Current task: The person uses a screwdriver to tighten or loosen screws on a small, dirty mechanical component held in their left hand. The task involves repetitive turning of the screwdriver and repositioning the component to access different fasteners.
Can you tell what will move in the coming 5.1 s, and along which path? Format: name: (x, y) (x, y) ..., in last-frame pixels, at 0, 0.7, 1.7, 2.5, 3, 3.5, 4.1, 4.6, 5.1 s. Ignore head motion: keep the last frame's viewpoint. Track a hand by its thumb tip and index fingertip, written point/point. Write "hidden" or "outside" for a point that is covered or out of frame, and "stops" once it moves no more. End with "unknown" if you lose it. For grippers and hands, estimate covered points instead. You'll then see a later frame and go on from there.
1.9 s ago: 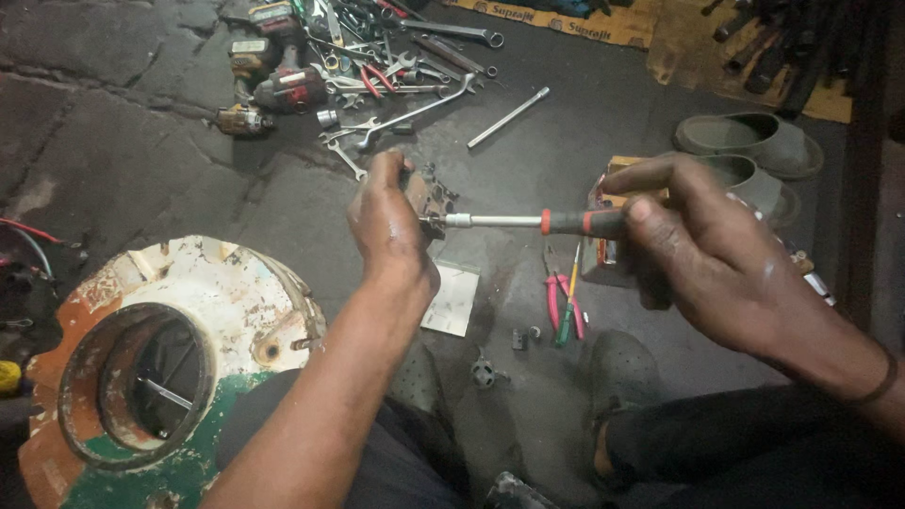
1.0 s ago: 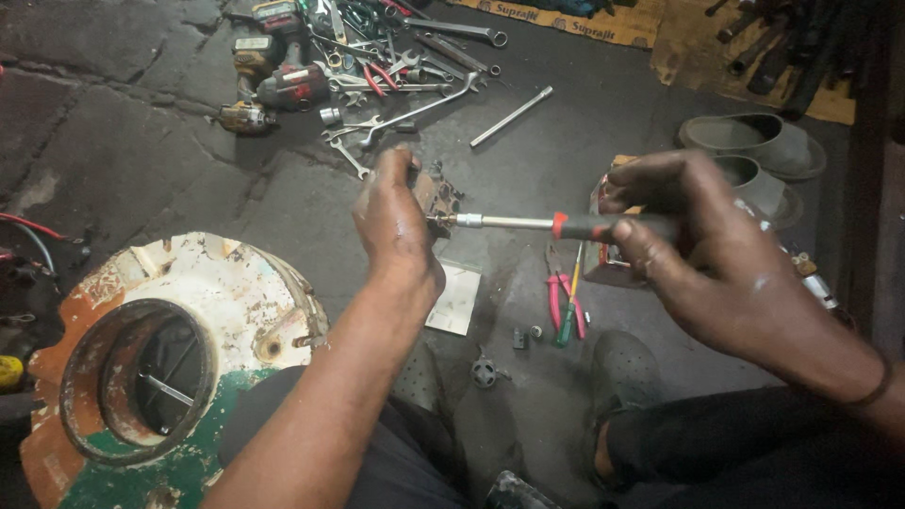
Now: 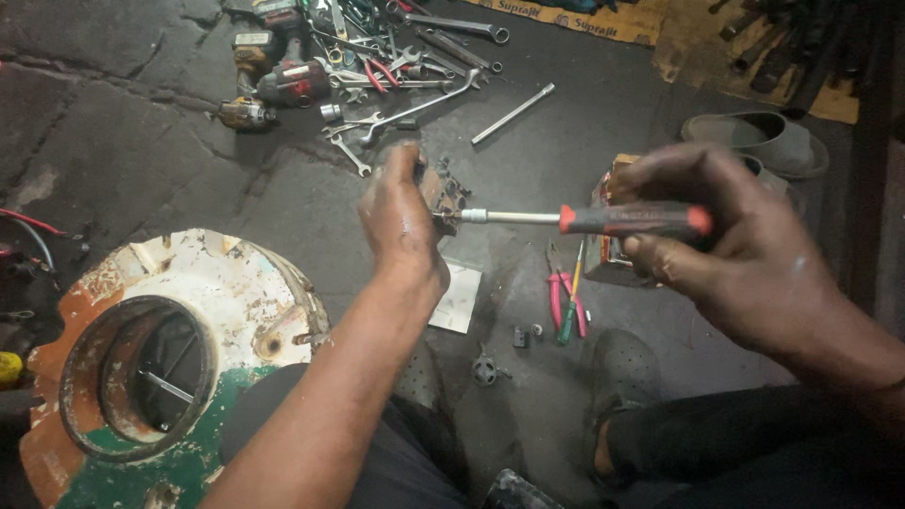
red and black screwdriver: (571, 219) (610, 252) (566, 257) (569, 251) (583, 247) (525, 266) (561, 247) (529, 223) (468, 233)
small dirty metal valve block: (438, 195) (442, 206) (516, 243) (524, 245) (478, 200) (451, 181) (444, 168) (421, 178) (299, 324)
left hand: (404, 145)/(419, 156) (411, 147)/(426, 163) (510, 195)/(512, 207) (520, 197)/(518, 207) (457, 151)/(466, 161) (435, 120)/(437, 149) (428, 107)/(415, 127) (361, 101)/(403, 115) (249, 265)/(303, 240)
right hand: (634, 243)/(633, 184) (612, 308)/(563, 281) (525, 285)/(534, 267) (530, 282)/(538, 260) (550, 272)/(554, 259) (499, 282)/(506, 278) (534, 251)/(539, 262) (494, 226)/(507, 238) (449, 239)/(458, 232)

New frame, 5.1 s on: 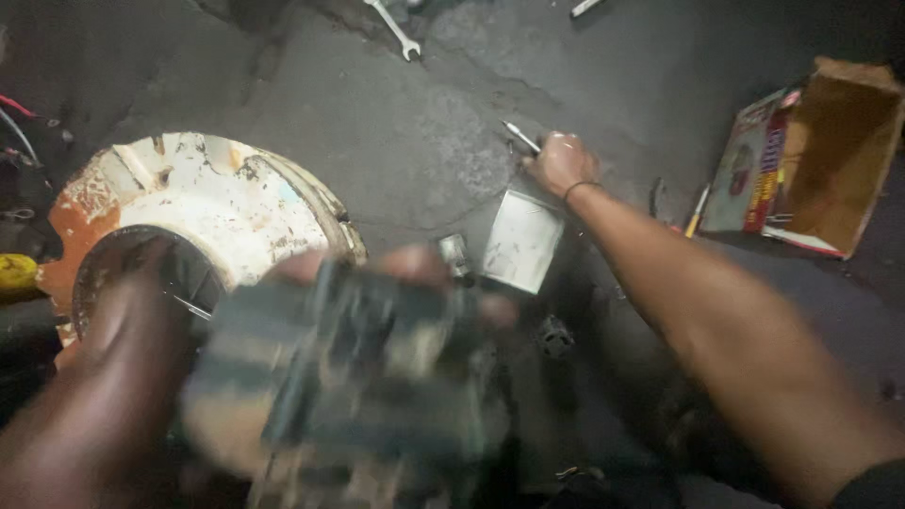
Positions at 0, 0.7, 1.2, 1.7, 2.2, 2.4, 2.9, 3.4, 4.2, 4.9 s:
red and black screwdriver: (539, 151) (531, 152) (607, 163) outside (826, 166) (798, 221) (836, 250) (768, 280) (760, 314) (735, 321)
small dirty metal valve block: (353, 389) (385, 397) (553, 270) (797, 143) (639, 133) (616, 135) (591, 181) (539, 179) (580, 181) (560, 199)
left hand: (268, 285)/(352, 240) (341, 345)/(427, 347) (434, 200)/(483, 188) outside/(747, 31) (647, 44)/(637, 54) (570, 74)/(612, 81) (578, 92)/(593, 76) (500, 106)/(527, 109) (589, 58)/(594, 105) (559, 90)/(562, 123)
right hand: (514, 157)/(525, 147) (507, 155)/(533, 157) (551, 155)/(551, 160) (863, 148)/(845, 105) (836, 189)/(815, 143) (823, 287)/(792, 186) (873, 338)/(853, 229) (807, 362)/(767, 259) (797, 375)/(758, 298) (777, 377)/(729, 306)

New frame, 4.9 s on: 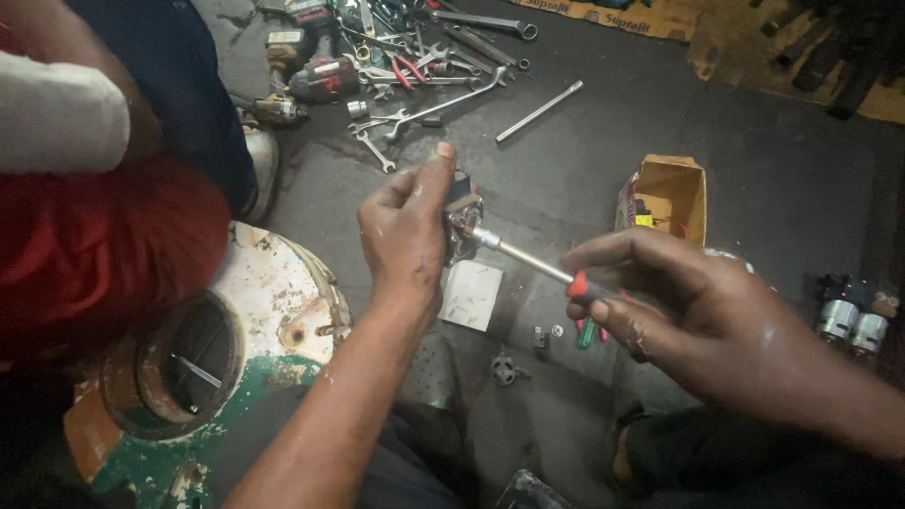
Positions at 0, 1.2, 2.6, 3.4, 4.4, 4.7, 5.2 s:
red and black screwdriver: (578, 284) (597, 278) (590, 267) (605, 286) (601, 257) (597, 268) (608, 244)
small dirty metal valve block: (460, 216) (475, 210) (479, 198) (466, 189) (455, 183) (455, 193) (451, 181)
left hand: (443, 151)/(458, 175) (469, 148)/(470, 171) (512, 185)/(478, 166) (504, 170)/(478, 171) (491, 153)/(457, 152) (485, 171)/(461, 174) (486, 157)/(471, 164)
right hand: (609, 317)/(575, 277) (627, 291)/(608, 267) (625, 316)/(595, 271) (633, 299)/(600, 275) (658, 267)/(608, 264) (624, 293)/(605, 265) (675, 252)/(619, 214)

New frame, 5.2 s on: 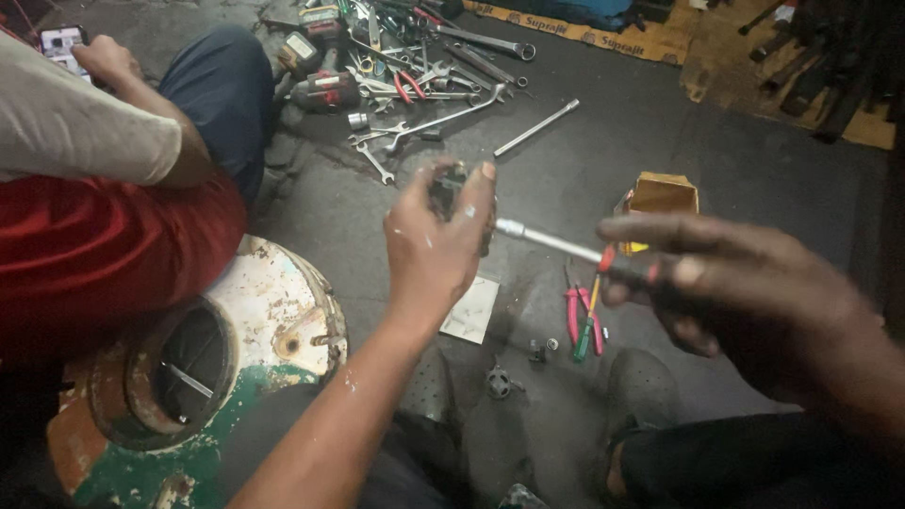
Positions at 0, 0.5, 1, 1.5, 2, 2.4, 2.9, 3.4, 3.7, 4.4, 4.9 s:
red and black screwdriver: (607, 260) (591, 284) (592, 263) (589, 284) (605, 247) (589, 272) (596, 241) (590, 268) (591, 262) (581, 266) (591, 251)
small dirty metal valve block: (452, 195) (447, 205) (439, 192) (442, 205) (443, 195) (437, 198) (435, 192) (435, 200) (430, 194) (428, 205) (423, 193)
left hand: (487, 173)/(472, 178) (480, 188)/(461, 192) (471, 166)/(450, 162) (475, 188)/(456, 189) (479, 175)/(460, 175) (468, 178)/(442, 174) (466, 168)/(438, 164) (467, 178)/(446, 177) (460, 172)/(440, 169) (467, 185)/(441, 181) (454, 172)/(432, 169)
right hand: (671, 269)/(616, 230) (624, 307)/(599, 255) (660, 276)/(600, 244) (625, 320)/(598, 274) (702, 250)/(630, 238) (640, 293)/(604, 281) (667, 250)/(612, 235) (613, 311)/(591, 248) (661, 270)/(621, 222) (621, 301)/(594, 248) (671, 224)/(606, 288)

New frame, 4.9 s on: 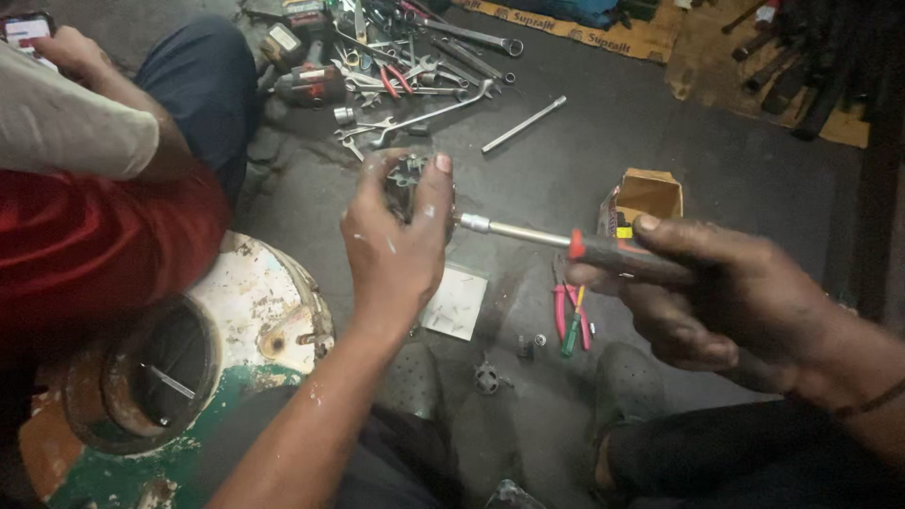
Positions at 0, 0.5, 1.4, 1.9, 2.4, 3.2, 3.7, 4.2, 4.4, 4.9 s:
red and black screwdriver: (578, 246) (566, 269) (582, 253) (594, 226) (581, 237) (585, 232) (588, 231) (583, 242) stops
small dirty metal valve block: (410, 188) (414, 199) (423, 195) (427, 186) (417, 193) (420, 196) (421, 196) (422, 199) (430, 202) (423, 198)
left hand: (442, 167)/(419, 164) (444, 176)/(420, 176) (454, 167)/(426, 164) (459, 162)/(426, 158) (448, 164)/(418, 165) (450, 169)/(414, 168) (453, 159)/(412, 162) (454, 168)/(417, 170) (460, 174)/(422, 178) (449, 162)/(433, 181)
right hand: (656, 219)/(593, 283) (612, 316)/(596, 265) (637, 304)/(603, 247) (684, 211)/(626, 213) (656, 281)/(636, 245) (662, 253)/(641, 227) (648, 271)/(652, 197) (642, 271)/(640, 250) (636, 278)/(638, 249) (667, 234)/(650, 237)

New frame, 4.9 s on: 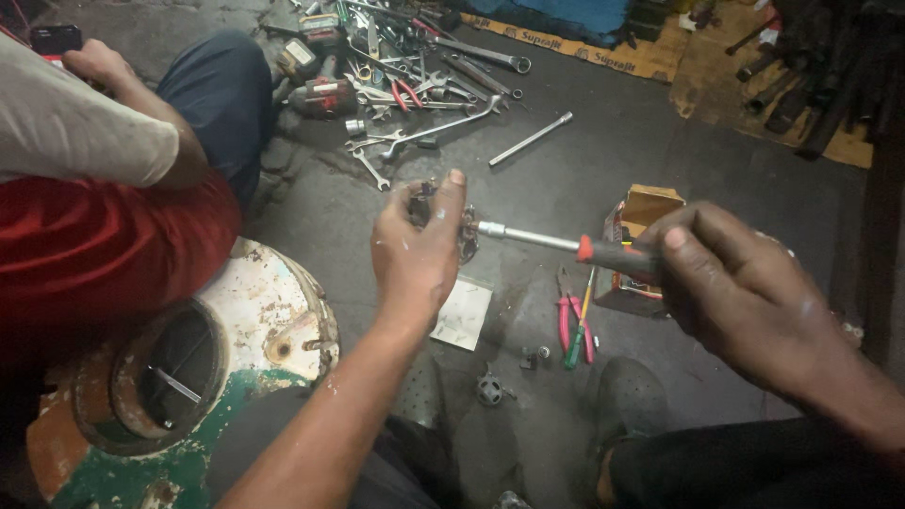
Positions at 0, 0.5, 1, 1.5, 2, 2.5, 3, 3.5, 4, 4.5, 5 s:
red and black screwdriver: (587, 249) (586, 242) (579, 245) (588, 240) (582, 245) (591, 240) (587, 240) (590, 238) (599, 235) stops
small dirty metal valve block: (431, 209) (438, 219) (429, 217) (436, 221) (431, 218) (435, 221) (434, 217) (432, 216) (441, 222) stops
left hand: (457, 175)/(441, 192) (461, 182)/(439, 199) (452, 179)/(447, 203) (457, 181)/(439, 198) (453, 179)/(438, 203) (460, 179)/(442, 198) (457, 185)/(429, 197) (457, 177)/(426, 191) (465, 185)/(448, 203) (457, 181)/(455, 206) (460, 179)/(456, 202)
right hand: (670, 248)/(653, 251) (657, 284)/(646, 242) (659, 274)/(646, 241) (676, 242)/(677, 193) (658, 280)/(660, 248) (678, 250)/(661, 227) (663, 284)/(647, 257) (667, 270)/(669, 221) (710, 226)/(667, 225) (679, 256)/(676, 207) (670, 268)/(691, 198)

